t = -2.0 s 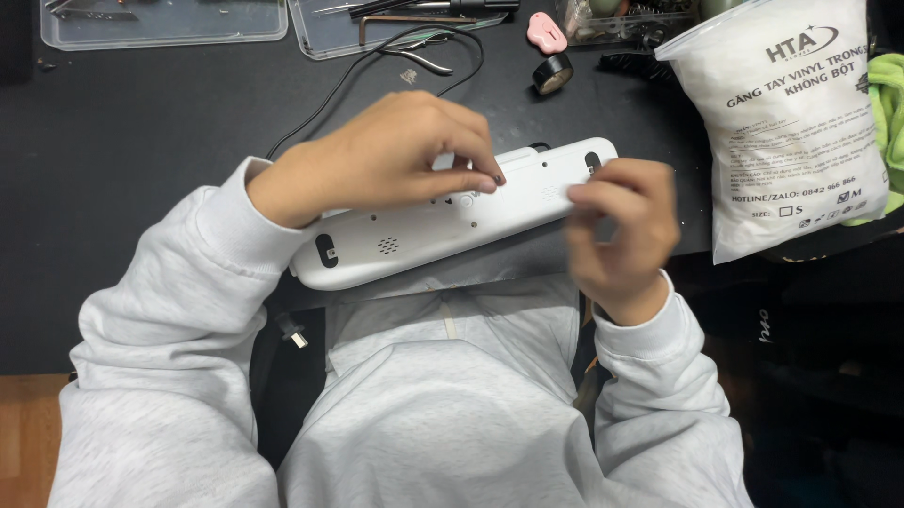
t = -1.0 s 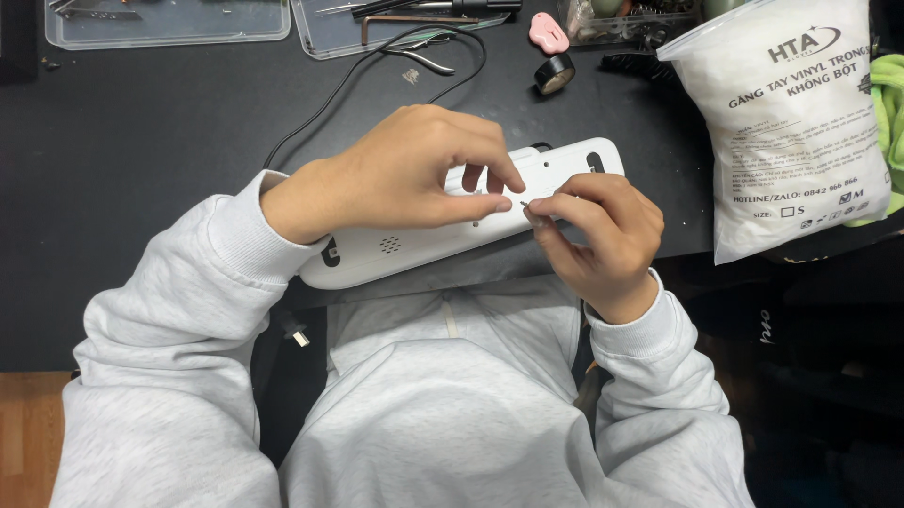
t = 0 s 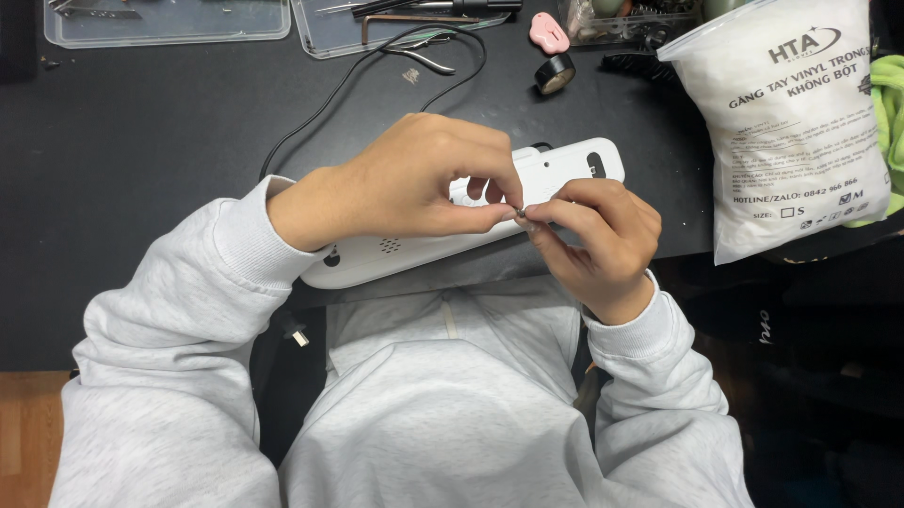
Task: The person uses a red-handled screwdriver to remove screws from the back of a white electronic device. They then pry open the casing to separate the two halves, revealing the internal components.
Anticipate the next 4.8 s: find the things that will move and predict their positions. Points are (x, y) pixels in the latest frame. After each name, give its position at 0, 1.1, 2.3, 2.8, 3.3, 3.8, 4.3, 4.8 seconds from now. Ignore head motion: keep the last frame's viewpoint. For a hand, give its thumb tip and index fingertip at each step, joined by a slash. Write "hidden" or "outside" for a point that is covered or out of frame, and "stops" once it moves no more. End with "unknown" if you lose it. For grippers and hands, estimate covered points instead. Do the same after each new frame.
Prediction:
small dark screw: (520, 212) (527, 207) hidden hidden hidden hidden (518, 238) hidden
left hand: (513, 207)/(515, 208) (515, 192)/(520, 197) (506, 187)/(494, 204) (509, 205)/(503, 212) (516, 212)/(499, 224) (522, 219)/(499, 236) (515, 233)/(497, 252) (513, 226)/(499, 229)
right hand: (527, 198)/(525, 206) (533, 197)/(532, 198) (532, 207)/(533, 208) (526, 213)/(529, 210) (522, 224)/(526, 231) (528, 228)/(526, 235) (529, 233)/(522, 238) (532, 228)/(530, 240)

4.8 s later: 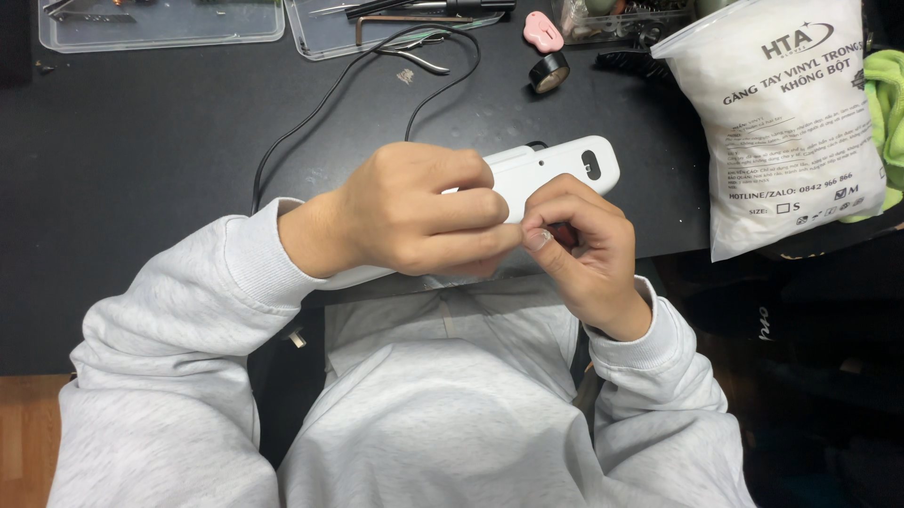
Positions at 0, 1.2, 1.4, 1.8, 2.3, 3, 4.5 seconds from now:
left hand: (506, 226)/(493, 229) (523, 228)/(526, 231) (520, 222)/(524, 223) (525, 217)/(523, 226) (522, 218)/(474, 227) (514, 195)/(496, 210) (498, 302)/(533, 287)
right hand: (527, 228)/(525, 240) (528, 233)/(531, 235) (535, 230)/(535, 236) (536, 232)/(535, 235) (529, 219)/(530, 225) (531, 217)/(536, 220) (557, 209)/(559, 214)

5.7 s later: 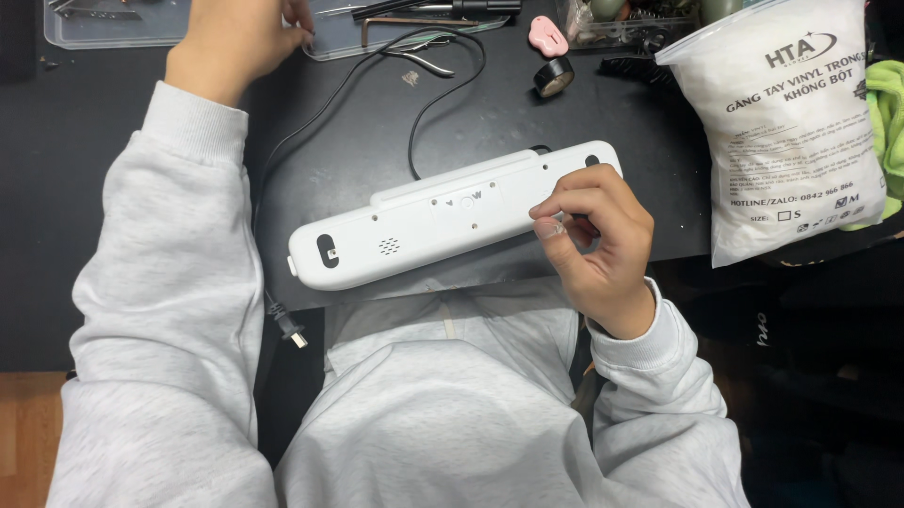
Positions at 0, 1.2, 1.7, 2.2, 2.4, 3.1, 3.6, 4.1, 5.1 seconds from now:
white electronic device: (456, 214) (456, 214) (455, 214) (440, 227) (440, 228) (438, 214) stops
red-handled screwdriver: (576, 231) (655, 169) (646, 177) (643, 182) (629, 185) (598, 186) (595, 191) (588, 196) (573, 194)
left hand: (306, 43)/(305, 38) (459, 227)/(456, 144) (455, 239)/(443, 186) (428, 255)/(428, 191) (425, 257)/(431, 187) (428, 250)/(458, 158) stops
right hand: (540, 214)/(539, 216) (665, 167)/(726, 138) (646, 174)/(716, 138) (644, 187)/(721, 143) (628, 192)/(702, 151) (587, 193)/(652, 177) (569, 213)/(656, 184) (558, 226)/(641, 193) (570, 228)/(579, 193)

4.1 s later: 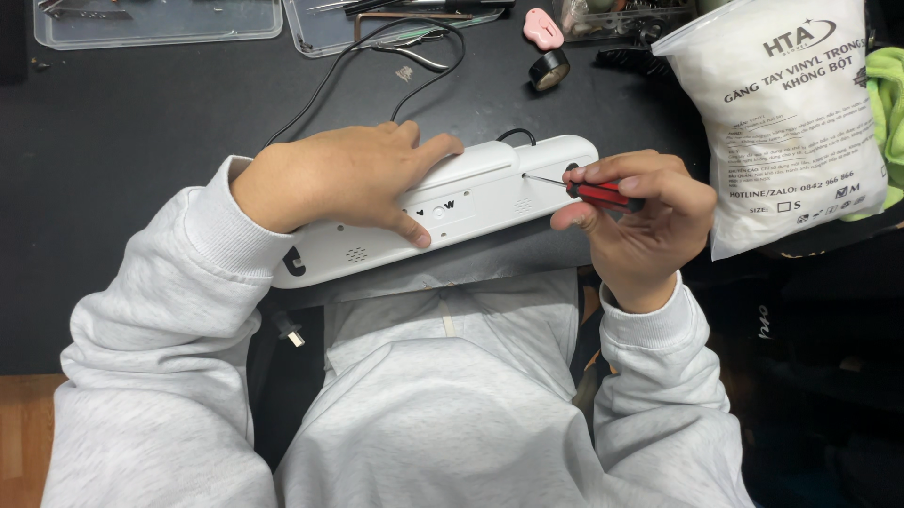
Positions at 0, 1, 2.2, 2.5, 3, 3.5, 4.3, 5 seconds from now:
white electronic device: (434, 210) (433, 208) (432, 207) (430, 205) (432, 205) (432, 207) (430, 211) (435, 233)
red-handled screwdriver: (585, 190) (570, 189) (581, 181) (582, 176) (582, 175) (582, 183) (579, 176) (584, 165)
left hand: (422, 248)/(455, 154) (422, 246)/(454, 155) (421, 242)/(454, 154) (420, 240)/(455, 148) (423, 241)/(457, 142) (424, 243)/(457, 143) (426, 256)/(451, 161) (430, 273)/(462, 181)
right hand: (555, 221)/(638, 187) (567, 223)/(576, 188) (581, 186)/(612, 176) (599, 177)/(613, 168) (589, 177)/(606, 185) (576, 195)/(603, 185) (585, 179)/(613, 171) (584, 170)/(639, 123)

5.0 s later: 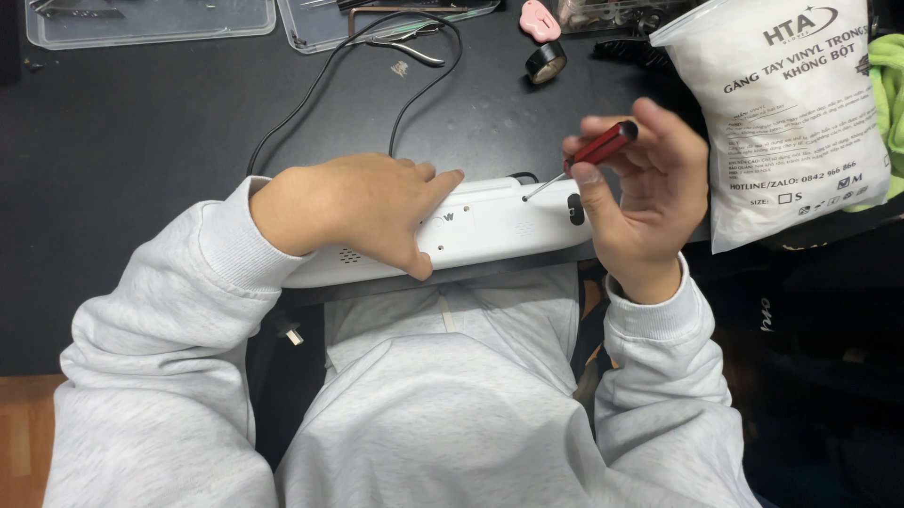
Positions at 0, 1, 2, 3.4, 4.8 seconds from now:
right hand: (581, 165)/(636, 116) (565, 173)/(601, 142) (570, 176)/(630, 131) (585, 171)/(627, 132) (584, 177)/(602, 149)

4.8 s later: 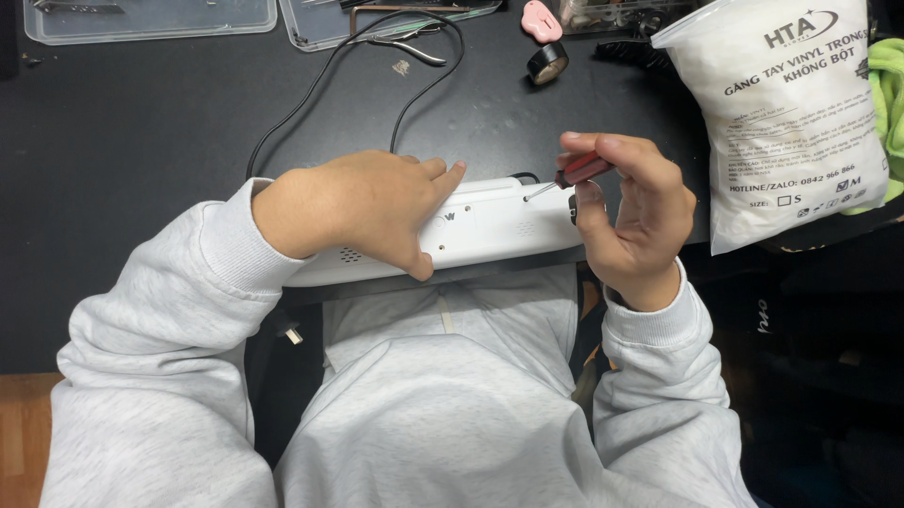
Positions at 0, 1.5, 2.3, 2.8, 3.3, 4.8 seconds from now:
red-handled screwdriver: (572, 174) (575, 176) (571, 177) (574, 173) (581, 169) (587, 154)
right hand: (586, 177)/(605, 150) (588, 185)/(617, 168) (569, 182)/(601, 165) (592, 175)/(605, 157) (598, 174)/(626, 148) (605, 153)/(635, 117)

